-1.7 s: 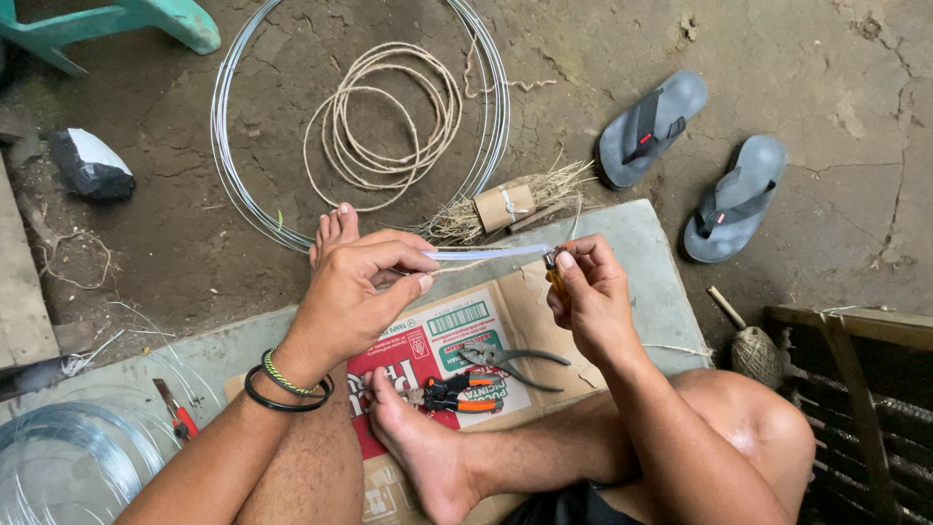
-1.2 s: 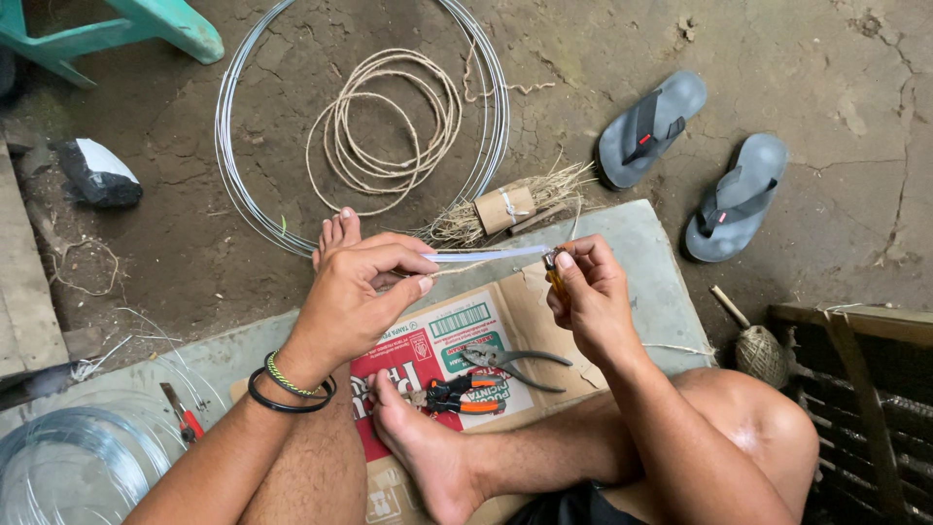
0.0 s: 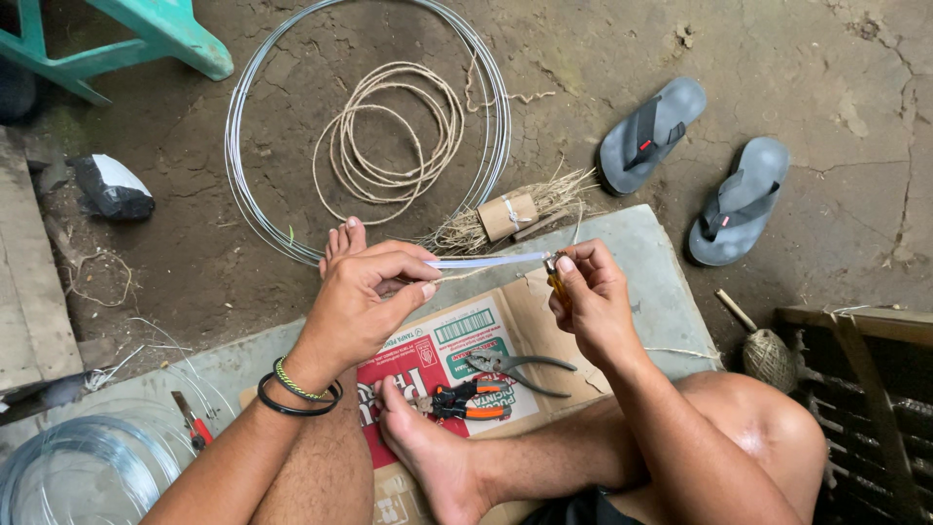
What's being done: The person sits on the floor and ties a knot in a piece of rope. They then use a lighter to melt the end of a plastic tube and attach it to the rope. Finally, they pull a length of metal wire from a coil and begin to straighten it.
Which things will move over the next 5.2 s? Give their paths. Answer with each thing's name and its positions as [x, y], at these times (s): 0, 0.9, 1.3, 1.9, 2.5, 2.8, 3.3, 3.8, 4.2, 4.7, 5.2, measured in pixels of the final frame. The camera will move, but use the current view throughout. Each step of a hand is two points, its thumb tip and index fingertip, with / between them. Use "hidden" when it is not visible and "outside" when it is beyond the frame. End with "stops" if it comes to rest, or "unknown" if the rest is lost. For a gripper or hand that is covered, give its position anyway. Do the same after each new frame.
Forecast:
twine-wrapped hoop: [466, 273] [462, 266] [472, 260] [482, 263] [481, 254] [480, 250] [485, 248] [510, 253] [494, 255] [453, 245] [402, 229]
translucent glue stick: [488, 261] [478, 252] [479, 249] [588, 229] [600, 288] [605, 297] [606, 302] [607, 307] [603, 313] stops
orange lighter: [557, 281] [548, 276] [559, 335] stops
left hand: [427, 287]/[432, 279] [423, 282]/[426, 270] [430, 279]/[428, 271] [455, 278]/[460, 268] [455, 276]/[459, 265] [440, 260]/[450, 260] [444, 266]/[445, 260] [452, 267]/[459, 270] [465, 275]/[497, 267] [472, 282]/[495, 268] [475, 284]/[481, 271]
right hand: [562, 259]/[564, 263] [549, 279]/[551, 269] [549, 273]/[555, 249] [582, 252]/[585, 234] [556, 298]/[576, 280] [561, 309]/[582, 288] [562, 312]/[584, 294] [563, 316]/[585, 302] [562, 319]/[584, 304] [561, 324]/[581, 304] [560, 330]/[580, 312]

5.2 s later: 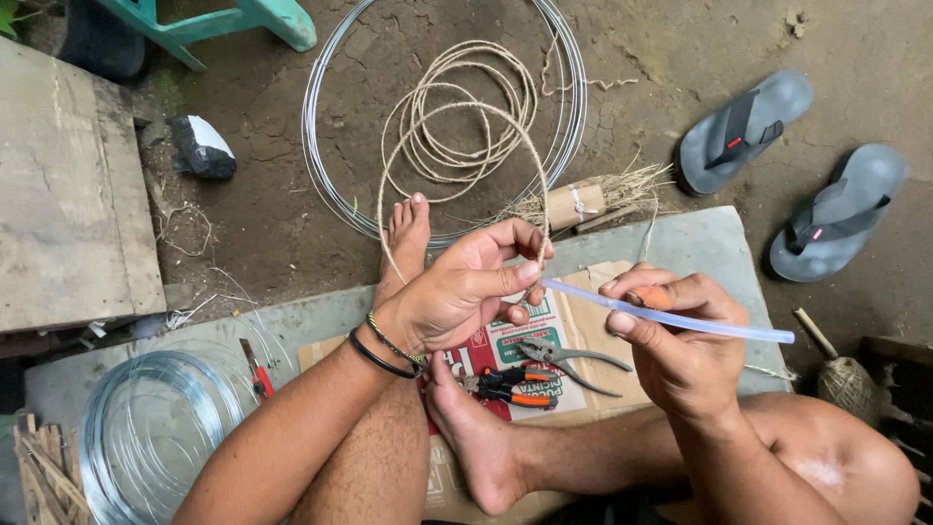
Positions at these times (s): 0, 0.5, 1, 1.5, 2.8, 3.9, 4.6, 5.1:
twine-wrapped hoop: [464, 204] [461, 206] [429, 203] [425, 202] [422, 206] [579, 244] [606, 268] [611, 269]
translucent glue stick: [669, 318] [669, 309] [668, 319] [667, 326] [661, 322] [903, 250] [770, 221] [791, 223]
left hand: [534, 267]/[541, 254] [530, 265]/[538, 249] [533, 271]/[537, 252] [533, 269]/[534, 250] [527, 267]/[531, 245] [509, 269]/[545, 262] [489, 255]/[531, 253] [489, 256]/[525, 249]
right hand: [621, 323]/[645, 307] [627, 313]/[651, 299] [620, 321]/[644, 305] [626, 329]/[650, 320] [615, 329]/[642, 325] [881, 224]/[882, 198] [768, 202]/[739, 184] [768, 222]/[762, 187]

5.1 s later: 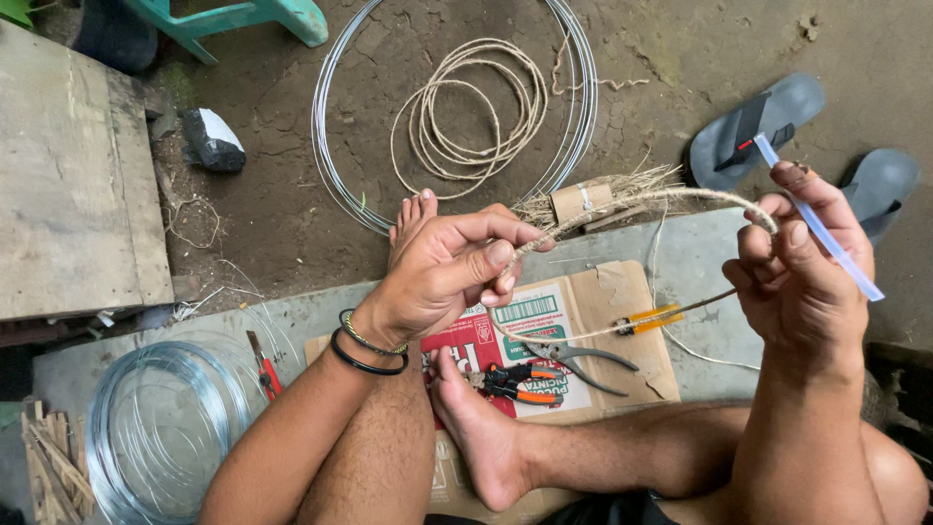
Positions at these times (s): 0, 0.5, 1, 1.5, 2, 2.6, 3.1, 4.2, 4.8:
twine-wrapped hoop: [630, 265] [621, 269] [613, 274] [592, 271] [589, 272] [601, 258] [612, 271] [619, 286] [610, 271]
translucent glue stick: [818, 223] [809, 232] [796, 235] [775, 251] [778, 252] [794, 239] [808, 231] stops
left hand: [506, 249]/[543, 243] [501, 245]/[515, 234] [493, 251]/[492, 231] [473, 221]/[468, 216] [473, 214]/[470, 213] [505, 255]/[492, 181] [476, 232]/[510, 206] [497, 252]/[492, 230] [530, 292]/[503, 218]
right hand: [794, 221]/[788, 185] [767, 215]/[772, 195] [740, 224]/[759, 193] [720, 251]/[730, 205] [734, 248]/[735, 202] [745, 233]/[758, 189] [752, 225]/[778, 184] stops

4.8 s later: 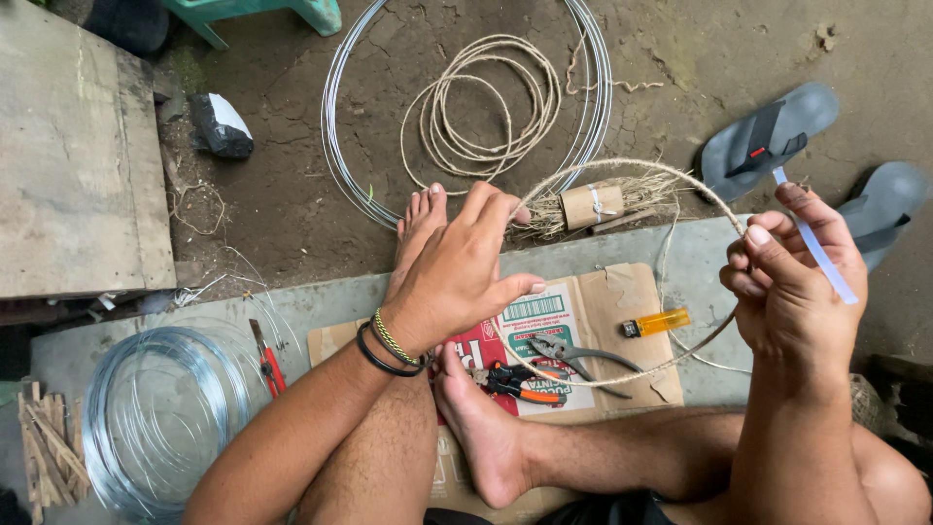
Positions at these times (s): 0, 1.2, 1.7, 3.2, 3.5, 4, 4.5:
twine-wrapped hoop: [618, 271] [495, 168] [553, 161] [590, 193] [596, 211] [602, 221] [597, 286]
translucent glue stick: [815, 241] [764, 222] [699, 245] [686, 231] stops
left hand: [539, 289]/[515, 214] [456, 199]/[446, 149] [452, 193]/[447, 147] [451, 176]/[463, 194] [469, 188]/[481, 209] [474, 189]/[485, 207] [514, 234]/[528, 261]
right hand: [756, 230]/[788, 190] [691, 268]/[759, 184] [723, 298]/[692, 233] [758, 238]/[714, 218] [771, 225]/[712, 206] [765, 232]/[723, 224] [730, 228]/[704, 212]

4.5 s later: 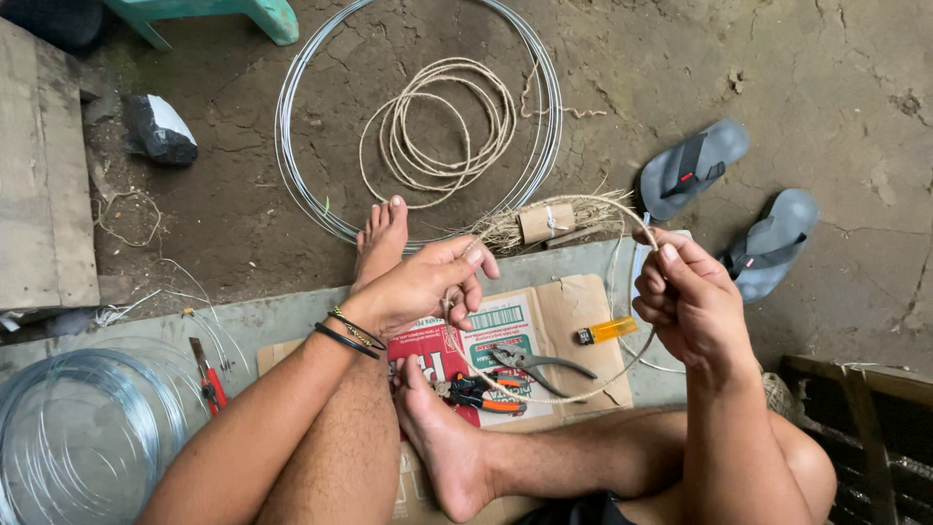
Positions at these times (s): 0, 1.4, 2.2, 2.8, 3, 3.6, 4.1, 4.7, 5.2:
twine-wrapped hoop: [554, 299] [537, 328] [533, 233] [508, 236] [511, 225] [525, 188] [437, 174] [464, 200] [474, 184]
translucent glue stick: [643, 233] [643, 233] [643, 233] [643, 233] [643, 233] [643, 233] [643, 233] [615, 251] [598, 259]
left hand: [480, 249]/[492, 275] [472, 239]/[474, 261] [428, 196]/[447, 196] [395, 182]/[419, 171] [375, 174]/[393, 164] [365, 200]/[355, 191] [371, 202]/[357, 197] [428, 260]/[428, 241] [516, 212]/[519, 186]
right hand: [665, 250]/[643, 235] [633, 267]/[604, 250] [650, 250]/[624, 228] [588, 287]/[584, 254] [588, 283]/[587, 252] [594, 257]/[600, 230] [508, 225]/[525, 211] [628, 264]/[642, 259] [608, 275]/[622, 272]

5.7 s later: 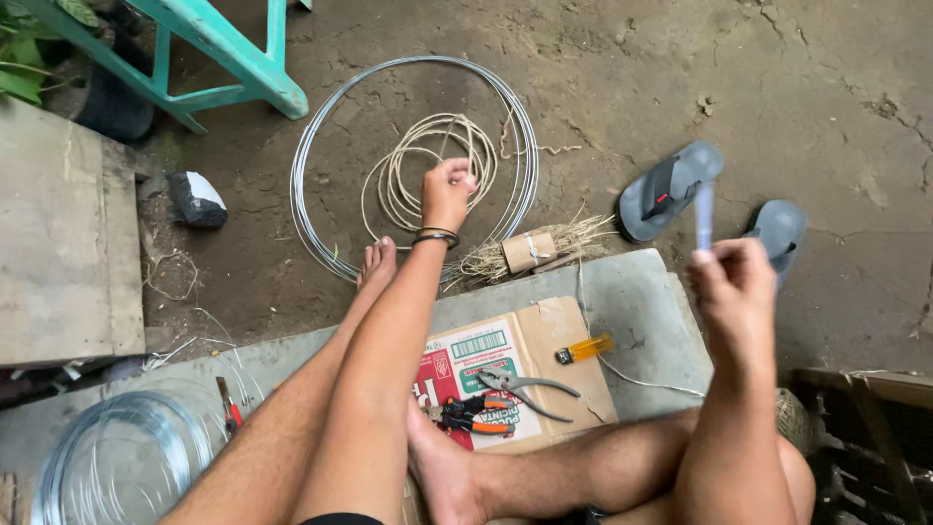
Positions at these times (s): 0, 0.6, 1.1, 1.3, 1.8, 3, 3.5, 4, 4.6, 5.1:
twine-wrapped hoop: [455, 163] [552, 231] [710, 338] [725, 392] outside [374, 359] [331, 389] [341, 385] [347, 387] [376, 363]
translucent glue stick: [704, 219] [588, 313] stops
left hand: [472, 177]/[470, 161] [584, 325]/[579, 271] [751, 491]/[758, 463] outside outside [344, 405]/[390, 409] [324, 375]/[350, 398] [320, 378]/[364, 353] [368, 366]/[392, 371] [422, 377]/[426, 385]
right hand: [697, 251]/[709, 254] [643, 260]/[619, 249] [832, 467]/[763, 457] outside outside [425, 425]/[424, 415] [390, 429]/[385, 420] [418, 416]/[404, 421] [416, 420]/[404, 433] [444, 421]/[434, 396]

